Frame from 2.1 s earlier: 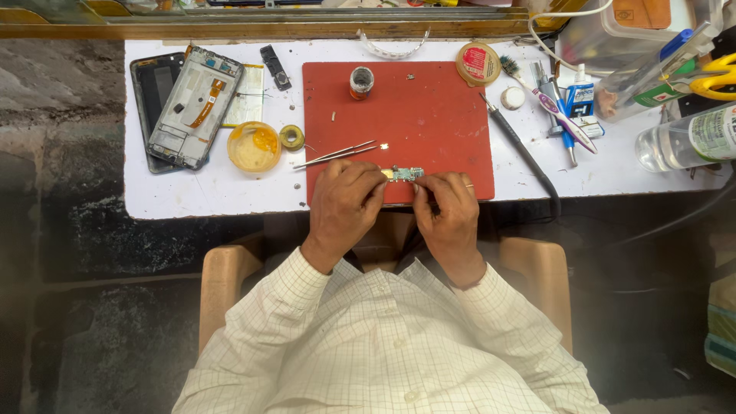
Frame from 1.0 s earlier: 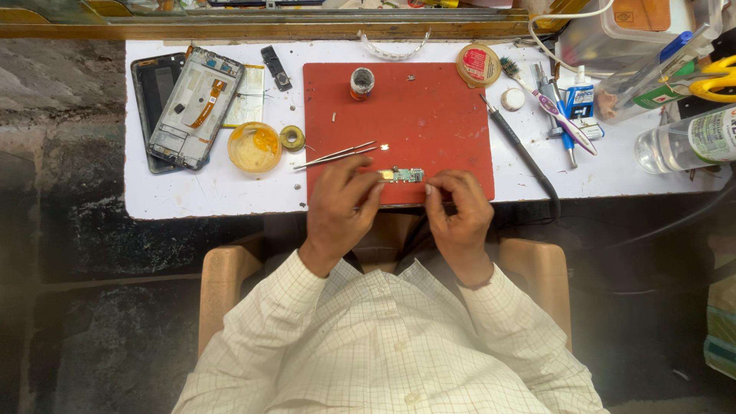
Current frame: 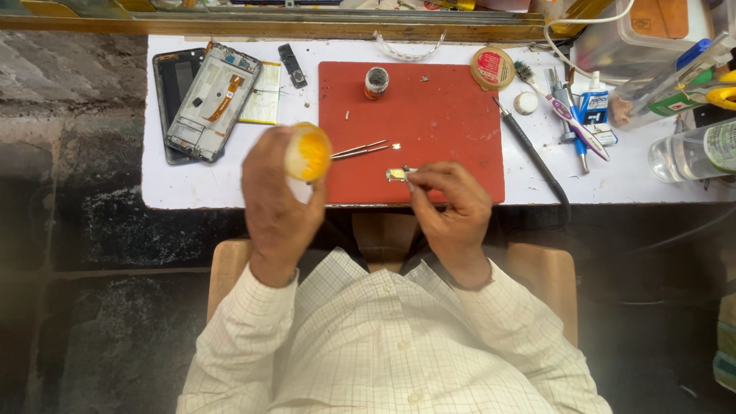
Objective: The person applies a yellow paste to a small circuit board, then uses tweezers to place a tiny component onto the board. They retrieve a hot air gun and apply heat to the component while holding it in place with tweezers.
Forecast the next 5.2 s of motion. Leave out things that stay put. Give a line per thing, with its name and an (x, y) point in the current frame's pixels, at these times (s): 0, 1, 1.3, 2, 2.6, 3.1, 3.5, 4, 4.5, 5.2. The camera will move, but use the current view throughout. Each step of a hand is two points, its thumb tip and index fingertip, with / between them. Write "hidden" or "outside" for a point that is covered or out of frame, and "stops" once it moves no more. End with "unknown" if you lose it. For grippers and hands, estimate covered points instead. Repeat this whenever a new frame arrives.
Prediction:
round tub of yellow paste: (306, 153) (351, 172) (335, 159) (261, 143) stops
curved metal tweezers: (351, 152) (351, 152) (351, 152) (351, 152) (351, 152) (351, 152) (361, 138) (327, 147) stops
tiny silver component: (396, 146) (396, 146) (396, 146) (396, 146) (396, 146) (396, 146) (396, 146) (396, 146) (402, 152) (411, 160)
small thin metal applicator blade: (405, 174) (390, 164) (393, 163) (418, 182) (419, 183) (416, 181) (427, 153) (404, 147) (430, 142) (422, 163)
left hand: (316, 174)/(284, 131) (347, 191)/(357, 150) (340, 185)/(320, 138) (288, 160)/(236, 126) (386, 191)/(388, 175) (386, 190)/(388, 173) (375, 153)/(375, 137) (379, 161)/(386, 141) (394, 150)/(393, 147) (401, 161)/(394, 142)
right hand: (413, 182)/(412, 174) (400, 169)/(397, 160) (406, 171)/(405, 164) (430, 188)/(428, 185) (429, 190)/(429, 186) (427, 186)/(426, 183) (436, 158)/(438, 154) (413, 150)/(413, 148) (438, 150)/(443, 144) (430, 168)/(437, 168)

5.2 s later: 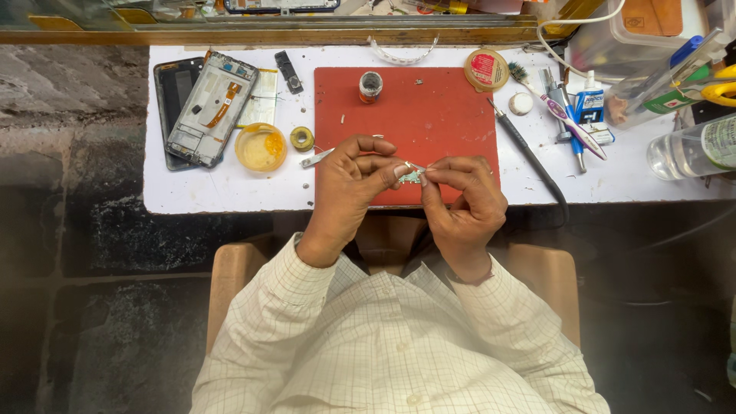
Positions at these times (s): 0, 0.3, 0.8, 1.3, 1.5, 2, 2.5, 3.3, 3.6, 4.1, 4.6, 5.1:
tiny silver component: (407, 166) (407, 167) (411, 165) (411, 166) (410, 167) (286, 175) (239, 180) (243, 161) (244, 160) (287, 157) (344, 161) (348, 155)
small thin metal applicator blade: (417, 168) (423, 169) (422, 168) (422, 170) (421, 173) (386, 164) hidden hidden hidden (317, 143) (359, 158) (362, 162)
left hand: (397, 166)/(390, 148) (401, 169)/(391, 143) (401, 168)/(391, 141) (400, 168)/(389, 142) (400, 169)/(390, 143) (283, 179)/(277, 168) (237, 183)/(225, 175) (241, 165)/(228, 156) (241, 165)/(227, 155) (281, 162)/(265, 150) (343, 170)/(330, 152) (344, 163)/(331, 146)
right hand: (426, 173)/(432, 172) (430, 172)/(438, 167) (428, 173)/(432, 172) (428, 177)/(433, 177) (425, 178)/(430, 178) (399, 172)/(397, 161) (290, 165)/(287, 158) (264, 137)/(268, 138) (266, 138)/(270, 138) (332, 141)/(328, 133) (370, 162)/(370, 150) (377, 165)/(377, 157)

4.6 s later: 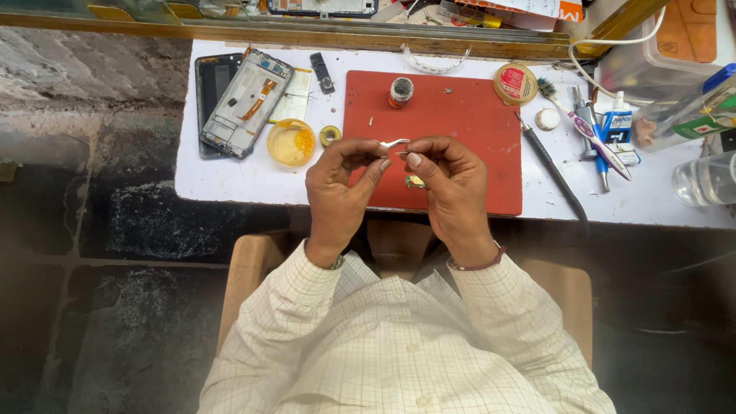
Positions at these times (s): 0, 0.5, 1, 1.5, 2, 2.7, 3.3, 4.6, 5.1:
tiny silver component: (386, 154) (391, 149) (392, 150) (399, 156) (405, 164) (410, 161) (407, 157) (412, 169) (414, 170)
small thin metal applicator blade: (403, 153) (407, 157) (410, 158) (415, 160) (416, 162) (421, 162) stops
left hand: (385, 163)/(374, 144) (387, 157)/(376, 139) (387, 153)/(389, 141) (391, 158)/(394, 151) (398, 162)/(404, 153) (401, 160)/(406, 148) (405, 159)/(395, 133) (409, 169)/(388, 126) (409, 169)/(388, 126)
right hand: (414, 157)/(414, 146) (421, 160)/(422, 153) (427, 161)/(428, 153) (424, 167)/(429, 159) (425, 166)/(427, 158) (430, 167)/(432, 161) (430, 166)/(435, 159) (434, 171)/(432, 165) (431, 174)/(431, 168)

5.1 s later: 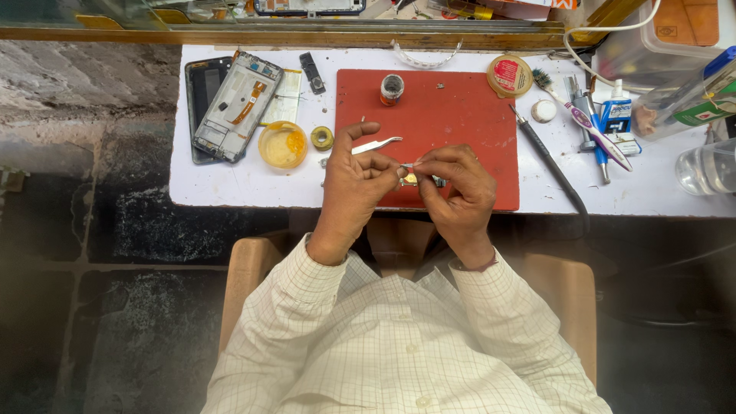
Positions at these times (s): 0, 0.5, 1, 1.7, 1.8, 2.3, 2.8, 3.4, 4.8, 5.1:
small thin metal applicator blade: (411, 166) (417, 162) (415, 163) (414, 162) (416, 163) (415, 165) (417, 164) (418, 163) (473, 133) (473, 133)
right hand: (421, 172)/(419, 167) (429, 170)/(431, 162) (423, 172)/(426, 165) (424, 170)/(427, 163) (427, 171)/(429, 163) (428, 173)/(432, 167) (429, 171)/(432, 165) (431, 172)/(434, 165) (470, 382)/(468, 367) (438, 397)/(428, 381)

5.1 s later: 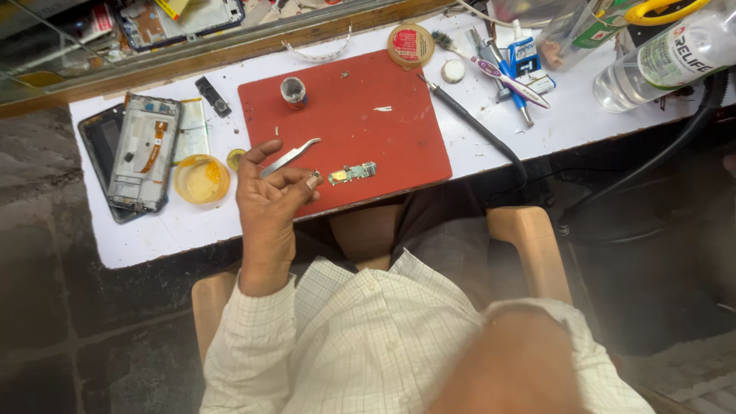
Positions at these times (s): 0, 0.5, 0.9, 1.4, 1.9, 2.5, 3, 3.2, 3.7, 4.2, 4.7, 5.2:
curved metal tweezers: (287, 158) (287, 158) (287, 158) (287, 158) (287, 158) (287, 161) (290, 170) (291, 183) (298, 192) (309, 177) stops
tiny silver component: (316, 174) (348, 177) (364, 186) (372, 189) (357, 174) (339, 157) stops
left hand: (314, 180)/(279, 145) (342, 181)/(317, 143) (355, 189)/(345, 149) (362, 193)/(354, 154) (298, 170)/(286, 153) (290, 167)/(284, 159) (298, 175)/(293, 160) (298, 183)/(294, 170) (310, 191)/(305, 180) (316, 180)/(313, 170) stops
right hand: (395, 386)/(382, 373) (382, 194)/(380, 175) (378, 191)/(371, 174) (377, 194)/(375, 182) (350, 159)/(349, 150) (391, 152)/(388, 137) (405, 168)/(401, 156) (384, 171)/(381, 156) (375, 177)/(369, 160) stops

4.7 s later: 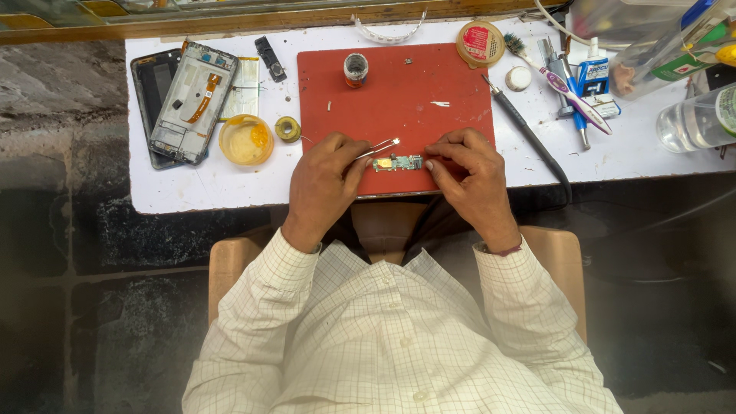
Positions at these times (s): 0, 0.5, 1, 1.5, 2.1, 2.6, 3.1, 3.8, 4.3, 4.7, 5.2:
curved metal tweezers: (362, 156) (363, 156) (364, 155) (363, 157) (371, 174) (374, 174) (374, 174) (373, 175) (373, 176) (356, 155) (343, 153)
tiny silver component: (396, 140) (396, 140) (395, 141) (395, 142) (400, 168) (401, 169) (401, 169) (402, 169) (401, 168) (383, 143) (373, 139)
left hand: (368, 159)/(367, 148) (369, 159)/(368, 148) (370, 159)/(369, 148) (369, 159)/(368, 149) (366, 178)/(368, 167) (368, 179)/(371, 169) (369, 180)/(372, 168) (369, 180)/(373, 168) (371, 178)/(373, 166) (352, 158)/(352, 146) (344, 153)/(344, 142)
right hand: (429, 162)/(429, 146) (429, 162)/(429, 148) (429, 162)/(429, 148) (431, 162)/(429, 148) (431, 161)/(430, 149) (430, 163)/(430, 149) (430, 162)/(430, 150) (430, 163)/(431, 150) (434, 162)/(434, 149) (452, 159)/(453, 148) (452, 161)/(453, 149)

